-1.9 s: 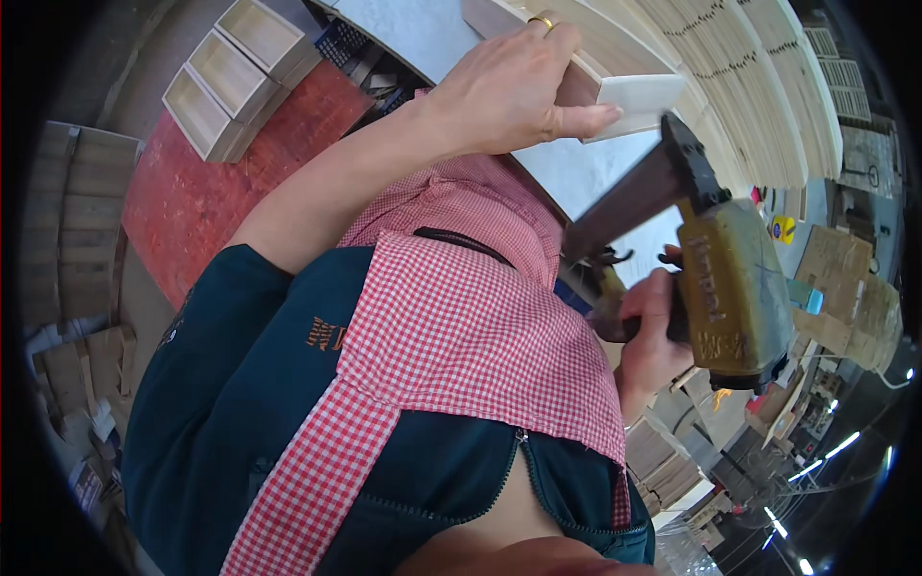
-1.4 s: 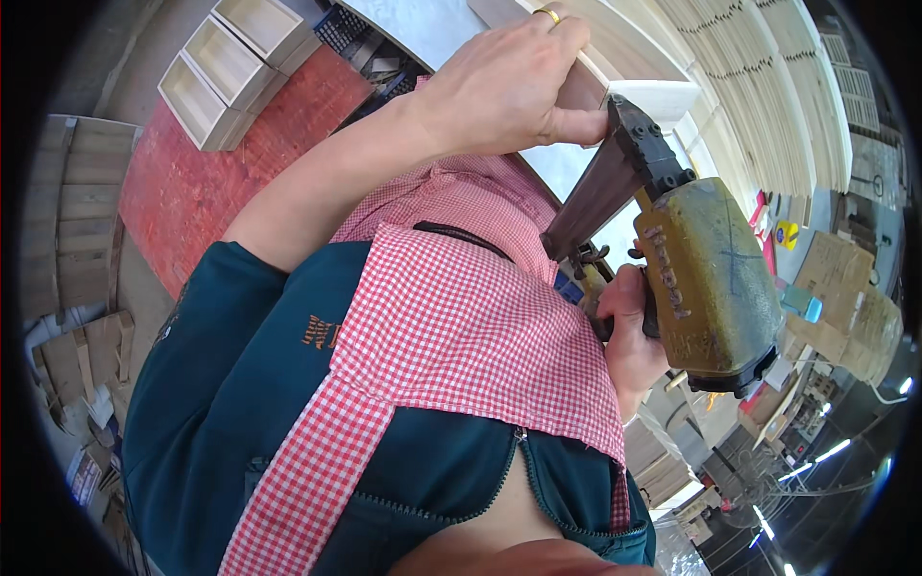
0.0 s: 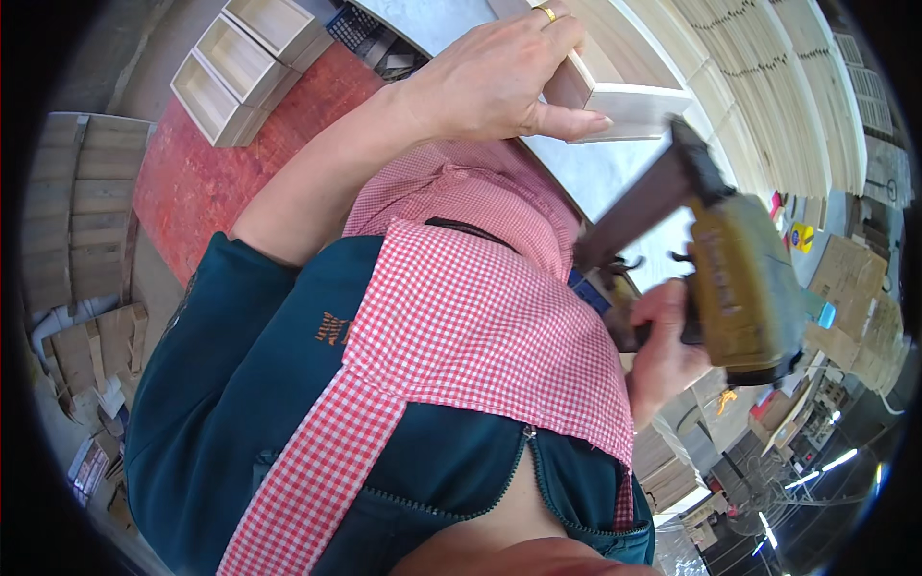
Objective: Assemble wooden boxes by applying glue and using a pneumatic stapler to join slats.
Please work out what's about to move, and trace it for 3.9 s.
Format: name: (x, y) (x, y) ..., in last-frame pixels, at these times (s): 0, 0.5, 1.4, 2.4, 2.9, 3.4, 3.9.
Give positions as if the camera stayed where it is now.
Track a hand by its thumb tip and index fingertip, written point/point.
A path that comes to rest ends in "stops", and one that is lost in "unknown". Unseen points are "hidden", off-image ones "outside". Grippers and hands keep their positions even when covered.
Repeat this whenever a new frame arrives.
wooden box with base: (612, 65) (534, 64) (500, 45) (223, 36) (255, 17) (255, 3) (255, 3)
pneumatic stapler: (725, 259) (741, 318) (723, 324) (722, 334) stops
folding wooden slat frame: hidden hidden hidden (644, 29) (644, 29) (655, 60) (634, 64)
left hand: (595, 118)/(565, 59) (520, 119)/(512, 73) (454, 55)/(434, 28) (230, 44)/(234, 56) (249, 26)/(247, 41) (233, 14)/(221, 27) outside
right hand: (674, 281)/(698, 258) (718, 333)/(733, 334) (731, 337)/(738, 347) (701, 228)/(723, 226) (689, 241)/(709, 238) (717, 214)/(732, 193) (717, 221)/(728, 209)

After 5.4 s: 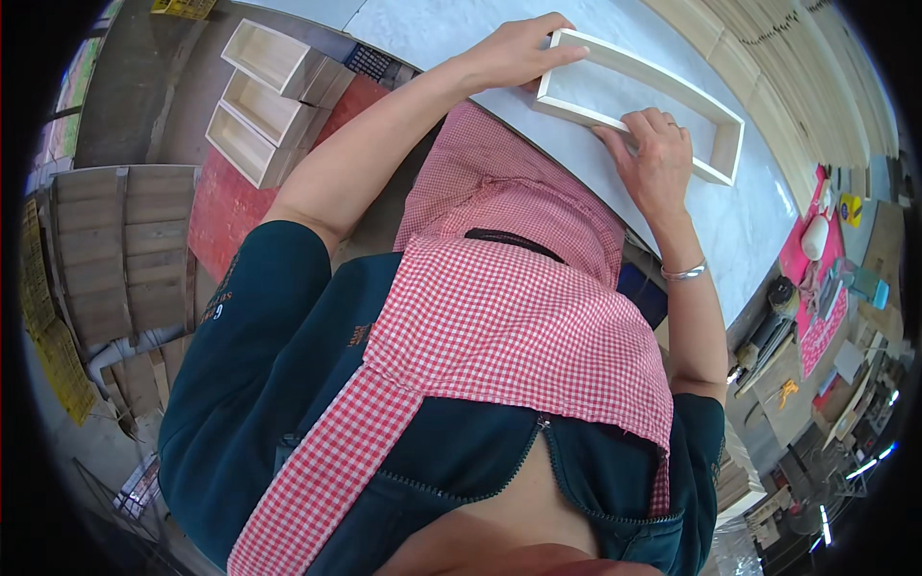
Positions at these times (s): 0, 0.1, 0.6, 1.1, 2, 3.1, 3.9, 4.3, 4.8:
pneumatic stapler: (775, 305) (775, 305) (775, 305) (775, 305) (805, 337) (716, 271) (714, 268) (704, 257) (704, 256)
folding wooden slat frame: (641, 104) (642, 103) (644, 104) (626, 109) (712, 111) (723, 125) (713, 111) (716, 91) (716, 93)
left hand: (568, 70)/(567, 34) (558, 83)/(559, 37) (543, 115)/(555, 33) (532, 113)/(550, 41) (643, 138)/(627, 61) (655, 140)/(642, 72) (649, 126)/(633, 67) (665, 109)/(641, 67) (665, 111)/(640, 69)
right hand: (604, 127)/(626, 128) (604, 128)/(626, 127) (558, 120)/(550, 95) (599, 132)/(605, 100) (780, 333)/(785, 337) (639, 272)/(668, 252) (650, 267)/(693, 254) (640, 269)/(673, 253) (633, 268)/(671, 252)

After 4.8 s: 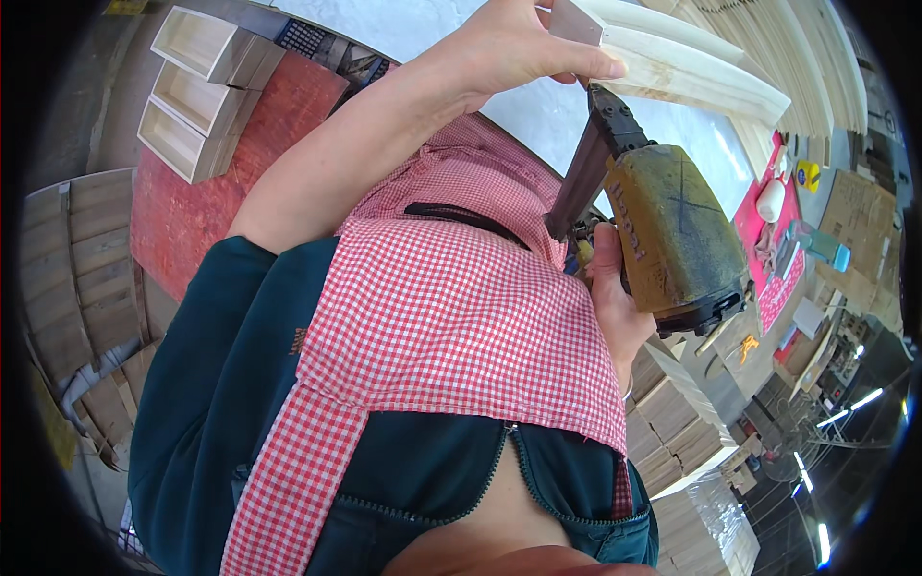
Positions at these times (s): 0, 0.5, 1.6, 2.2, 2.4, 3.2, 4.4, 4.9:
pneumatic stapler: (663, 222) (660, 220) hidden hidden hidden (896, 272) hidden (730, 244)
folding wooden slat frame: (674, 58) (666, 56) (750, 75) (753, 98) (756, 102) (759, 96) (804, 105) (661, 30)
left hand: (622, 74)/(593, 31) (615, 72)/(584, 33) (788, 97)/(791, 30) (779, 111)/(794, 42) (788, 113)/(809, 47) (778, 106)/(791, 30) (744, 129)/(826, 102) (594, 33)/outside
right hand: (587, 237)/(626, 218) (586, 235)/(628, 216) (884, 256)/(899, 245) (890, 235)/(882, 226) (887, 228)/(880, 219) (867, 265)/(871, 260) (774, 185)/(820, 151) (739, 129)/(780, 103)

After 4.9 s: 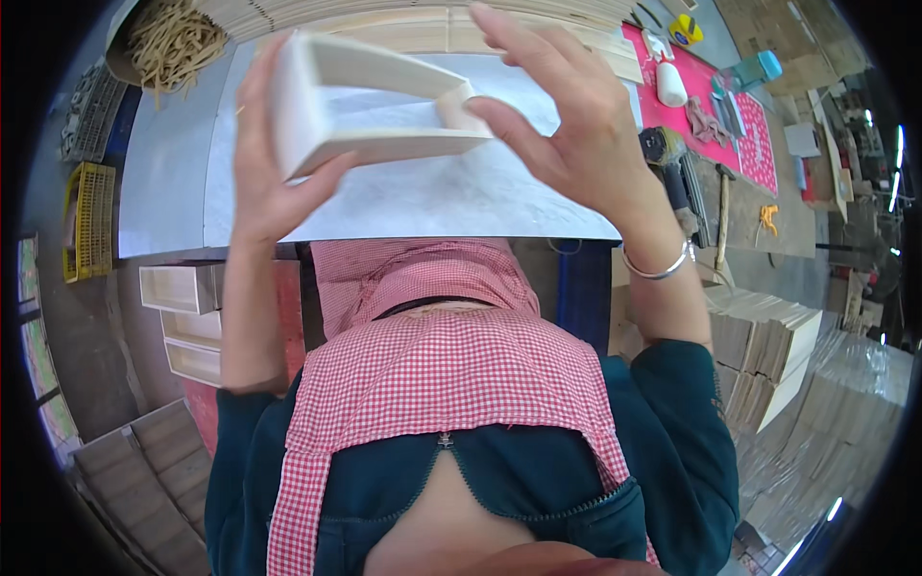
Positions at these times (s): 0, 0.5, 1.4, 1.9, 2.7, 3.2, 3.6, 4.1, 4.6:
folding wooden slat frame: (377, 104) (377, 150) (392, 137) stops
white glue bottle with red nozzle: (670, 81) (660, 77) (523, 102) (341, 174) (322, 150) (326, 123) (383, 111) (493, 104) (548, 111)
left hand: (348, 153)/(292, 50) (292, 221)/(272, 182) (429, 182)/(426, 155) (445, 206)/(432, 178) (445, 207)/(432, 179) (445, 208)/(432, 181) (446, 208)/(432, 186) (443, 210)/(429, 192) (439, 211)/(425, 194)
right hand: (496, 96)/(488, 42) (647, 74)/(671, 70) (550, 104)/(567, 88) (382, 166)/(394, 118) (358, 151)/(367, 97) (355, 128)/(369, 77) (405, 119)/(429, 73) (499, 115)/(535, 79) (547, 121)/(586, 92)

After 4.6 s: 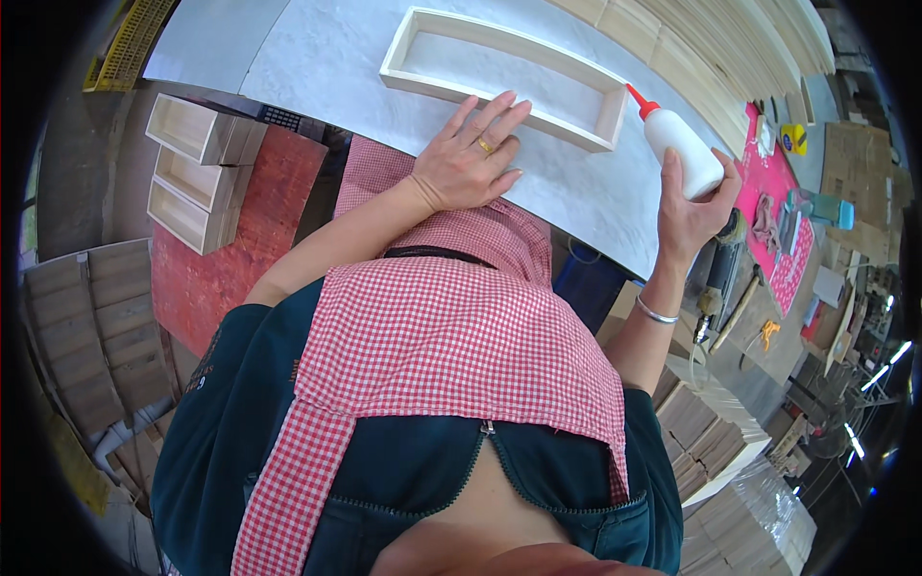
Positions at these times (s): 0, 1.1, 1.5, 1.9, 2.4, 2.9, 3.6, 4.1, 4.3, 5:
white glue bottle with red nozzle: (680, 150) (485, 104) (529, 126) (608, 174) (663, 217) (736, 201) (761, 184) stops
thin wooden base panel: hidden hidden hidden hidden hidden hidden (740, 455) (743, 450) (742, 453) (524, 60)
left hand: (514, 171)/(509, 147) (514, 176)/(524, 147) (515, 177)/(523, 144) (518, 172)/(520, 145) (515, 171)/(514, 143) (502, 172)/(508, 144) (484, 168)/(503, 143) (487, 165)/(503, 138) (493, 164)/(509, 136) (406, 103)/(395, 89)
right hand: (667, 153)/(714, 152) (470, 123)/(521, 80) (512, 138)/(564, 102) (594, 182)/(647, 163) (651, 221)/(697, 217) (730, 203)/(745, 222) (781, 215)/(779, 223) (756, 424)/(745, 448) (761, 434)/(752, 444) (586, 126)/(600, 53)

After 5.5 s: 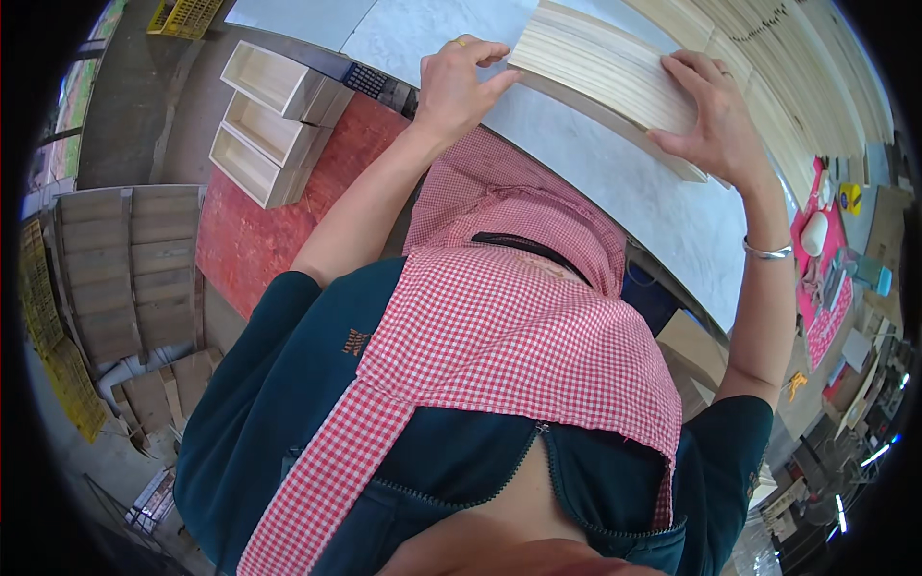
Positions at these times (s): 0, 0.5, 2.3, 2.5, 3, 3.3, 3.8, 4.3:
pneumatic stapler: (790, 297) (790, 297) (790, 297) (790, 297) (790, 297) (790, 297) (797, 279) (786, 242)
thin wooden base panel: (612, 75) (614, 74) (629, 89) (633, 89) (643, 99) (636, 103) stops
left hand: (511, 74)/(505, 53) (515, 73)/(505, 54) (498, 63)/(492, 51) (495, 64)/(490, 54) (502, 76)/(498, 58) (536, 81)/(532, 38) (674, 172)/(674, 135) (681, 181)/(679, 149)
right hand: (664, 125)/(668, 65) (671, 126)/(681, 65) (705, 184)/(704, 183) (702, 185)/(701, 184) (708, 193)/(707, 194) (771, 277)/(791, 277) (777, 302)/(784, 308) (757, 264)/(762, 276)

